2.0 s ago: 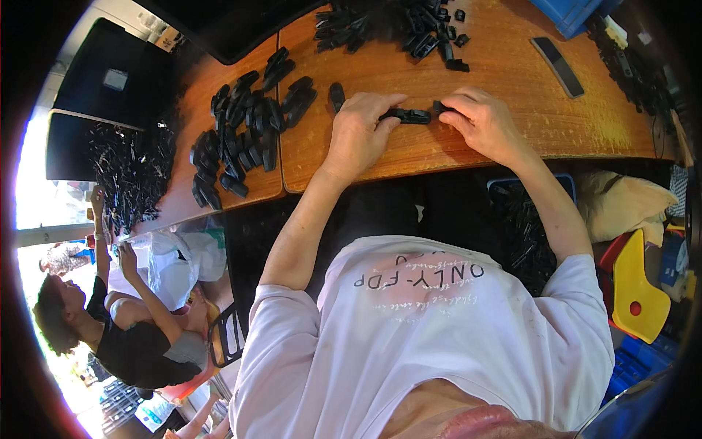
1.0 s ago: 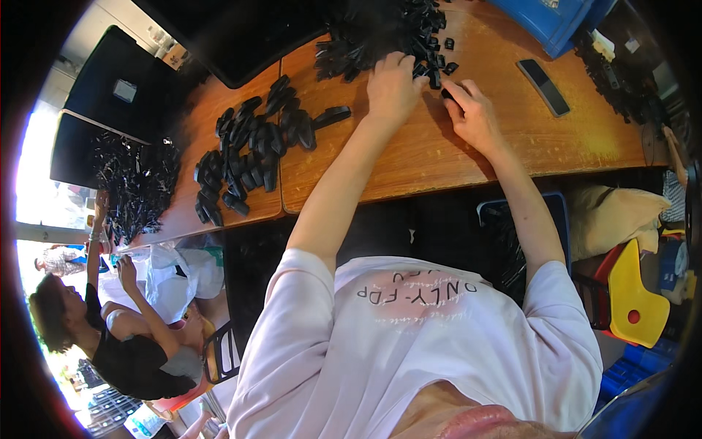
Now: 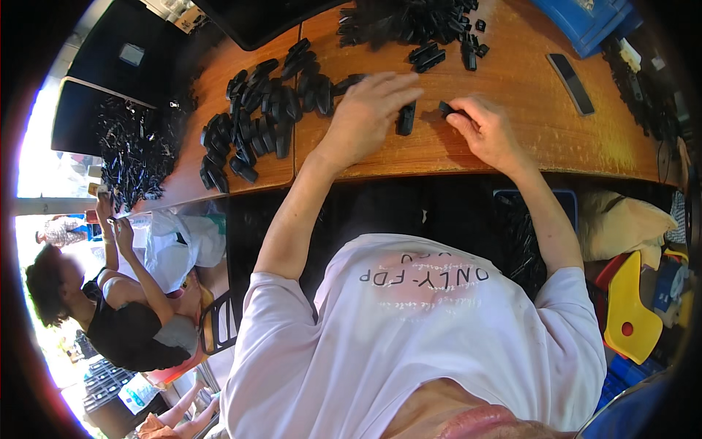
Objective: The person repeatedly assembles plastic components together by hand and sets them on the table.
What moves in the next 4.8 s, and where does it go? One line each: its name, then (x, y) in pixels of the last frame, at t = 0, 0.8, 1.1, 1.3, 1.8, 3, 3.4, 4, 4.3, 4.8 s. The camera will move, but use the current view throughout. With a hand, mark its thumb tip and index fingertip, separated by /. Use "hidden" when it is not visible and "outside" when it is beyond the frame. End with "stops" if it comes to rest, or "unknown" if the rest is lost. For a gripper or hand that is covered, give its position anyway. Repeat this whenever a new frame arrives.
black oblong plastic clip: (406, 117) (396, 119) (352, 95) (352, 95) (352, 95) hidden hidden hidden hidden hidden
small black plastic cap: (448, 109) (413, 119) hidden hidden hidden hidden hidden hidden hidden hidden
black oblong plastic clip: (468, 55) (468, 55) (468, 55) (471, 55) (437, 99) (338, 81) (291, 96) stops
small black plastic cap: (482, 50) (482, 50) (481, 51) (487, 66) (494, 99) hidden hidden hidden hidden hidden
black oblong plastic clip: hidden hidden hidden hidden hidden hidden hidden (426, 105) (412, 88) (406, 94)
small black plastic cap: hidden hidden hidden hidden hidden (471, 37) (464, 69) (464, 100) (466, 96) (430, 93)
left hand: (395, 106)/(411, 92) (391, 126)/(402, 99) (427, 73)/(431, 53) (477, 70)/(476, 52) (422, 111)/(434, 92) (329, 91)/(329, 74) (397, 62)/(395, 42) (414, 112)/(429, 91) (407, 94)/(406, 64) (401, 101)/(411, 77)
right hand: (451, 118)/(453, 110) (423, 124)/(425, 120) (492, 60)/(479, 42) (487, 64)/(482, 52) (494, 100)/(494, 92) (471, 43)/(474, 32) (468, 72)/(466, 69) (473, 94)/(471, 91) (468, 100)/(467, 89) (439, 100)/(439, 91)

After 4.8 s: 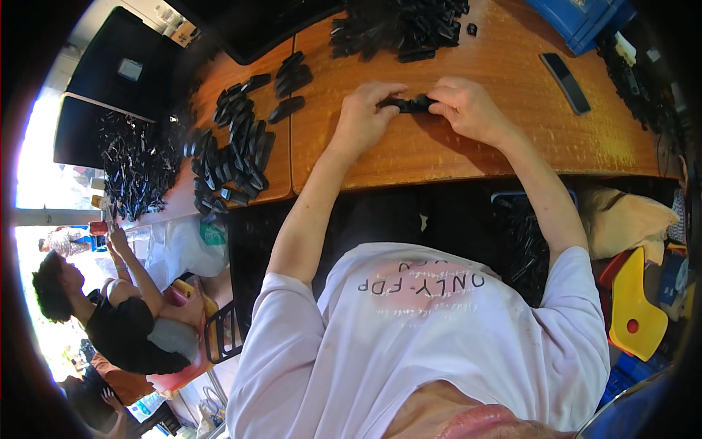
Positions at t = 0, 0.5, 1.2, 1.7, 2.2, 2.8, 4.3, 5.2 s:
black oblong plastic clip: (399, 105) (360, 97) (320, 86) (320, 86) (320, 86) (320, 86) (320, 86) hidden
black oblong plastic clip: (416, 55) (416, 55) (415, 100) (415, 114) (410, 111) (397, 102) hidden hidden
small black plastic cap: (472, 30) (472, 30) (461, 72) (449, 110) (433, 111) (409, 101) hidden hidden
black oblong plastic clip: hidden hidden hidden hidden hidden hidden (405, 115) (342, 84)
small black plastic cap: hidden hidden hidden hidden hidden hidden (433, 113) (350, 84)
left hand: (395, 112)/(404, 87) (350, 100)/(359, 79) (405, 112)/(418, 92) (401, 109)/(422, 98) (406, 114)/(417, 96) (383, 107)/(393, 89) (395, 120)/(401, 98) (334, 74)/(342, 54)
right hand: (433, 109)/(433, 100) (454, 57)/(452, 48) (474, 72)/(473, 66) (461, 109)/(459, 100) (436, 119)/(439, 109) (432, 92)/(433, 84) (440, 121)/(438, 111) (467, 40)/(463, 24)

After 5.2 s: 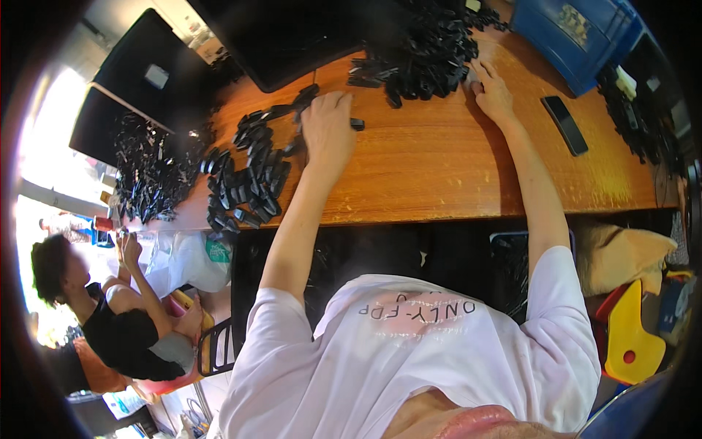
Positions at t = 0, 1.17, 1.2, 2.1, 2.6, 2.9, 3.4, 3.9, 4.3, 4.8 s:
black oblong plastic clip: (393, 94) (388, 148) (388, 148) (394, 155) (401, 162) (400, 159) (402, 160) (386, 155) (348, 134) (348, 134)
small black plastic cap: (476, 87) (474, 140) (472, 141) (464, 149) (427, 163) (425, 156) (427, 158) (399, 153) hidden hidden
black oblong plastic clip: hidden hidden hidden hidden hidden hidden hidden (410, 121) (411, 120) (412, 149)
small black plastic cap: hidden (464, 108) (464, 108) (464, 108) (464, 108) (464, 108) (464, 108) (464, 108) (454, 132) (459, 154)
left hand: (344, 114)/(352, 95) (376, 147)/(385, 136) (376, 148)/(384, 138) (385, 155)/(391, 140) (397, 160)/(406, 141) (396, 157)/(407, 135) (398, 160)/(409, 139) (374, 157)/(384, 137) (411, 124)/(409, 108) (404, 155)/(413, 133)
right hand: (469, 82)/(465, 66) (460, 139)/(455, 130) (458, 143)/(454, 136) (465, 154)/(469, 149) (431, 169)/(431, 159) (430, 164)/(429, 154) (433, 166)/(433, 157) (450, 134)/(441, 124) (462, 137)/(452, 125) (461, 157)/(461, 148)

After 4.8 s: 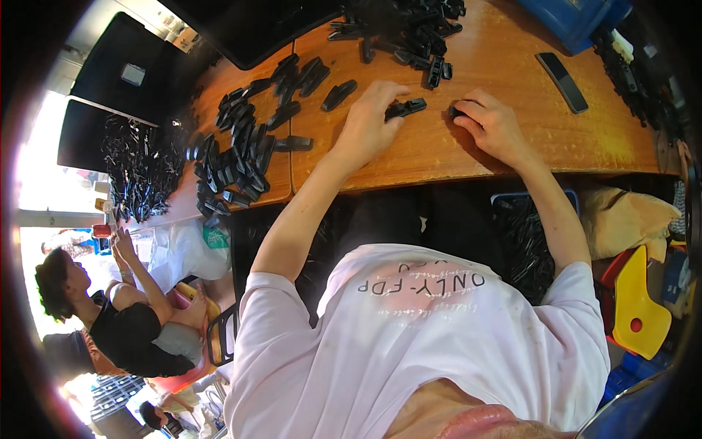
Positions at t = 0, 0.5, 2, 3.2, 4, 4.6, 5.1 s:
black oblong plastic clip: (406, 108) (399, 117) (336, 101) stops
small black plastic cap: (456, 112) (415, 117) hidden hidden hidden hidden hidden
black oblong plastic clip: (434, 72) (434, 72) (421, 106) (406, 141) (321, 131) stops
small black plastic cap: (446, 70) (446, 70) (450, 115) (418, 140) hidden hidden hidden
black oblong plastic clip: hidden hidden (406, 101) (384, 119) (386, 113) (390, 101) (401, 112)
left hand: (398, 115)/(406, 91) (396, 123)/(401, 102) (402, 112)/(408, 90) (400, 153)/(410, 130) (375, 123)/(385, 102) (380, 112)/(387, 93) (390, 119)/(400, 102)
right hand: (459, 115)/(458, 106) (418, 123)/(421, 114) (450, 121)/(453, 109) (419, 143)/(420, 136) (462, 37)/(445, 24) (440, 21)/(444, 12) (500, 75)/(494, 65)

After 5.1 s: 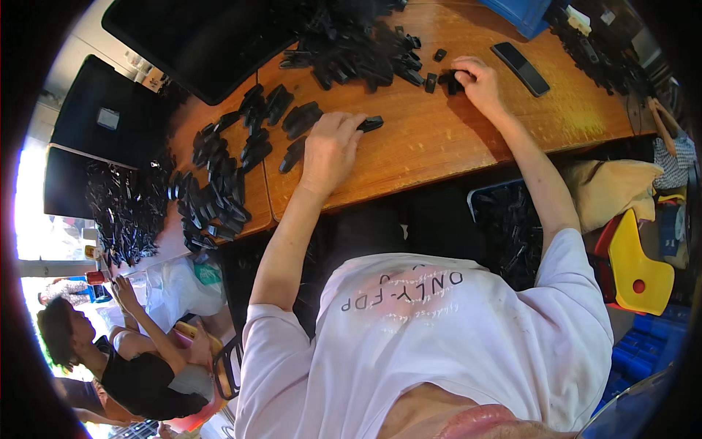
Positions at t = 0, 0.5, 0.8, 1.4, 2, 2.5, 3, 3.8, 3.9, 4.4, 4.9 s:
black oblong plastic clip: (367, 124) (363, 125) (370, 130) (362, 133) (367, 134) (375, 134) (378, 155) (367, 151) (365, 150) (280, 154) hidden
small black plastic cap: (430, 82) (430, 82) (430, 82) (430, 82) (430, 82) (426, 132) (410, 142) (380, 150) (379, 148) (293, 144) hidden
small black plastic cap: hidden hidden hidden hidden (443, 106) (419, 116) (419, 116) (419, 116) (419, 116) (405, 132) (398, 128)
left hand: (358, 132)/(365, 115) (357, 134)/(360, 117) (356, 134)/(362, 121) (346, 142)/(353, 128) (349, 143)/(357, 127) (360, 140)/(365, 122) (366, 161)/(369, 138) (361, 158)/(369, 138) (356, 155)/(364, 135) (276, 159)/(274, 140) (318, 77)/(321, 64)
right hand: (461, 73)/(453, 63) (463, 102)/(463, 91) (445, 132)/(444, 117) (443, 129)/(436, 120) (433, 123)/(433, 114) (441, 138)/(435, 133) (420, 149)/(416, 134) (383, 161)/(392, 157) (385, 159)/(393, 153) (412, 133)/(401, 123) (405, 131)/(396, 124)

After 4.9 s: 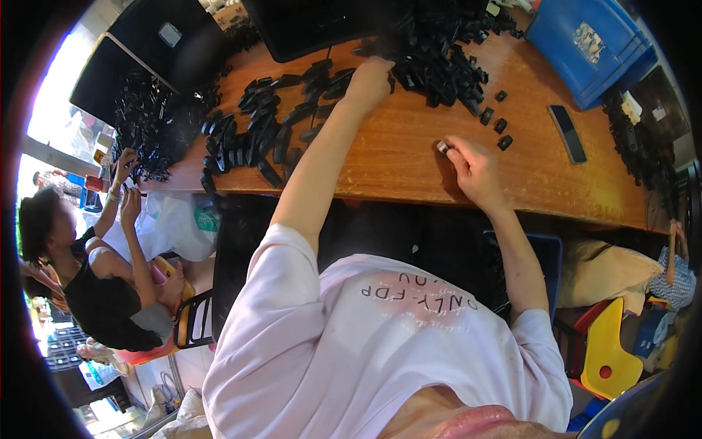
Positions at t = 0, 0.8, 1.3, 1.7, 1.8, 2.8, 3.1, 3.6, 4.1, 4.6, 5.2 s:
black oblong plastic clip: (391, 80) (404, 144) (357, 123) (346, 122) (346, 122) (346, 122) hidden hidden hidden hidden hidden
small black plastic cap: (443, 147) (426, 145) (370, 125) hidden hidden hidden hidden hidden hidden hidden hidden
black oblong plastic clip: hidden (380, 95) (380, 95) (392, 109) (401, 116) (395, 141) (359, 125) (339, 132) (339, 132) (339, 132) hidden
small black plastic cap: (505, 143) (505, 143) (506, 145) (464, 158) (452, 162) (408, 143) hidden hidden hidden hidden hidden
black oblong plastic clip: hidden hidden hidden (424, 106) (424, 106) (424, 106) (424, 106) (430, 127) (411, 139) (409, 148) (373, 120)
small black plastic cap: (500, 125) (500, 125) (500, 125) (500, 125) (500, 125) (500, 125) (501, 128) (495, 138) (436, 157) (431, 148) (387, 120)
left hand: (387, 75)/(393, 65) (398, 147)/(401, 136) (336, 122)/(341, 105) (385, 116)/(393, 109) (390, 125)/(401, 116) (391, 148)/(397, 131) (356, 130)/(366, 112) (425, 134)/(432, 119) (401, 147)/(408, 129) (404, 152)/(411, 136) (367, 123)/(373, 115)
right hand: (451, 152)/(445, 143) (428, 152)/(433, 146) (510, 148)/(497, 129) (466, 161)/(464, 152) (458, 162)/(457, 156) (410, 153)/(413, 146) (494, 133)/(500, 120) (492, 142)/(492, 135) (446, 163)/(446, 150) (438, 156)/(440, 145) (476, 123)/(478, 110)

